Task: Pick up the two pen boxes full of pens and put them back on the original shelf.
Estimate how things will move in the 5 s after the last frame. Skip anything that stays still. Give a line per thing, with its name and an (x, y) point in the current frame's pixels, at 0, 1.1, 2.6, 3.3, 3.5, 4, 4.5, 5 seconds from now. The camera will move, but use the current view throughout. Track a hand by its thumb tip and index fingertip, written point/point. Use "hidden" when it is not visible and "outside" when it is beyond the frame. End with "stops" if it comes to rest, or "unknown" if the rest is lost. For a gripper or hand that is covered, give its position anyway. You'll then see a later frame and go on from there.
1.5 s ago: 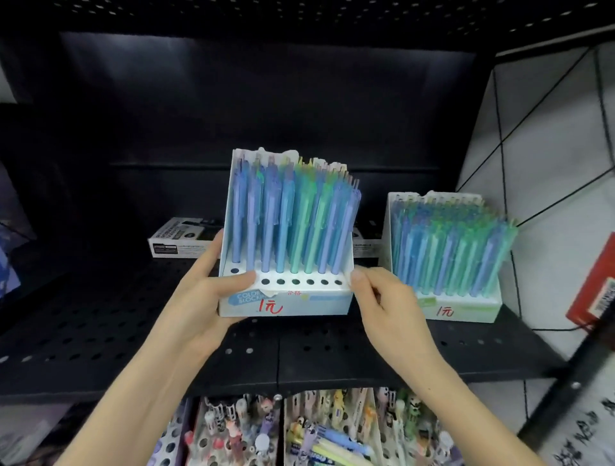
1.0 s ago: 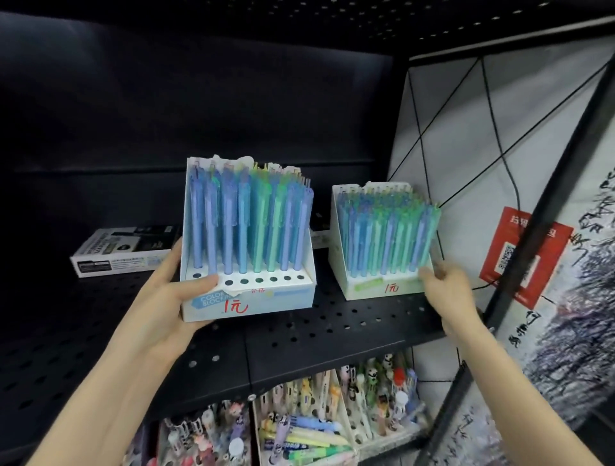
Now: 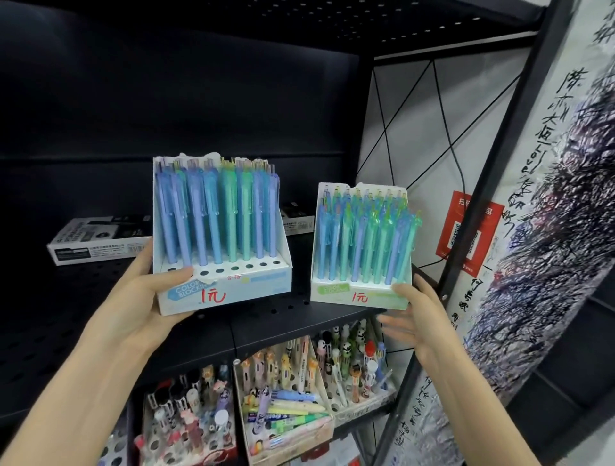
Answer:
pen box with blue label: (221, 234) outside hidden hidden hidden hidden hidden hidden
pen box with green label: (363, 247) (324, 356) hidden hidden hidden hidden hidden hidden
left hand: (195, 271)/(189, 226) outside unknown
right hand: (391, 284)/(409, 272) (372, 406)/(347, 336) unknown

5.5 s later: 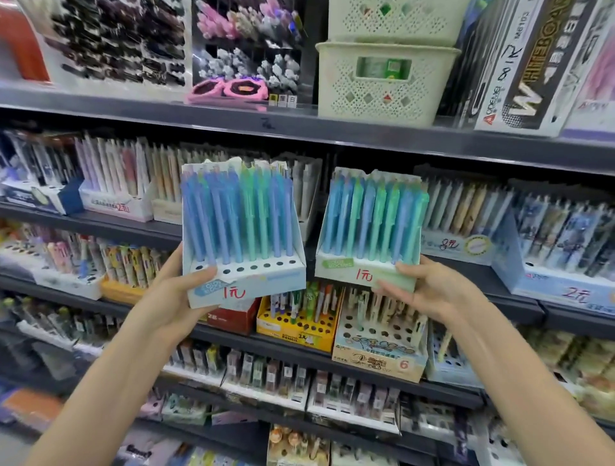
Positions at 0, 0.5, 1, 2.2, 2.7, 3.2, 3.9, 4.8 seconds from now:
pen box with blue label: (243, 233) (241, 219) (235, 208) (231, 213) (230, 220) (229, 219) (246, 221) (378, 221)
pen box with green label: (371, 229) (367, 227) (365, 212) (365, 196) (363, 196) (367, 197) (366, 193) hidden
left hand: (224, 271)/(219, 231) (209, 262)/(223, 215) (199, 249)/(216, 204) (188, 257)/(211, 209) (185, 265)/(211, 216) (187, 260)/(211, 217) (199, 268)/(223, 216) (350, 240)/(341, 213)
right hand: (391, 272)/(389, 257) (364, 268)/(423, 230) (350, 246)/(408, 220) (345, 228)/(387, 200) (344, 228)/(357, 221) (342, 229)/(362, 228) (366, 244)/(377, 233) (380, 259)/(421, 221)

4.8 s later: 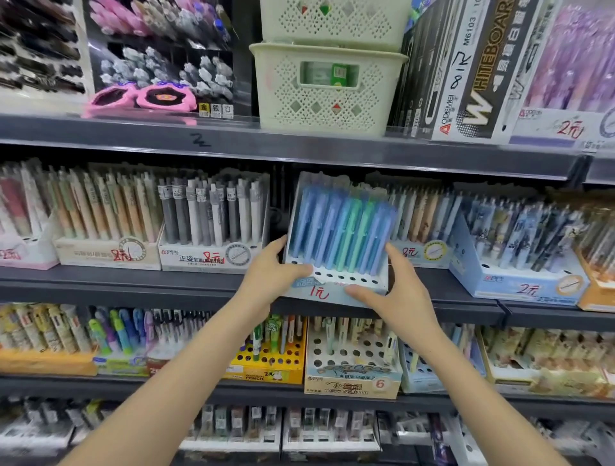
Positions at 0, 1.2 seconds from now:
pen box with blue label: (340, 240) (324, 228)
left hand: (312, 265)/(298, 234) (259, 284)/(248, 247)
right hand: (348, 284)/(384, 235) (321, 259)/(367, 222)

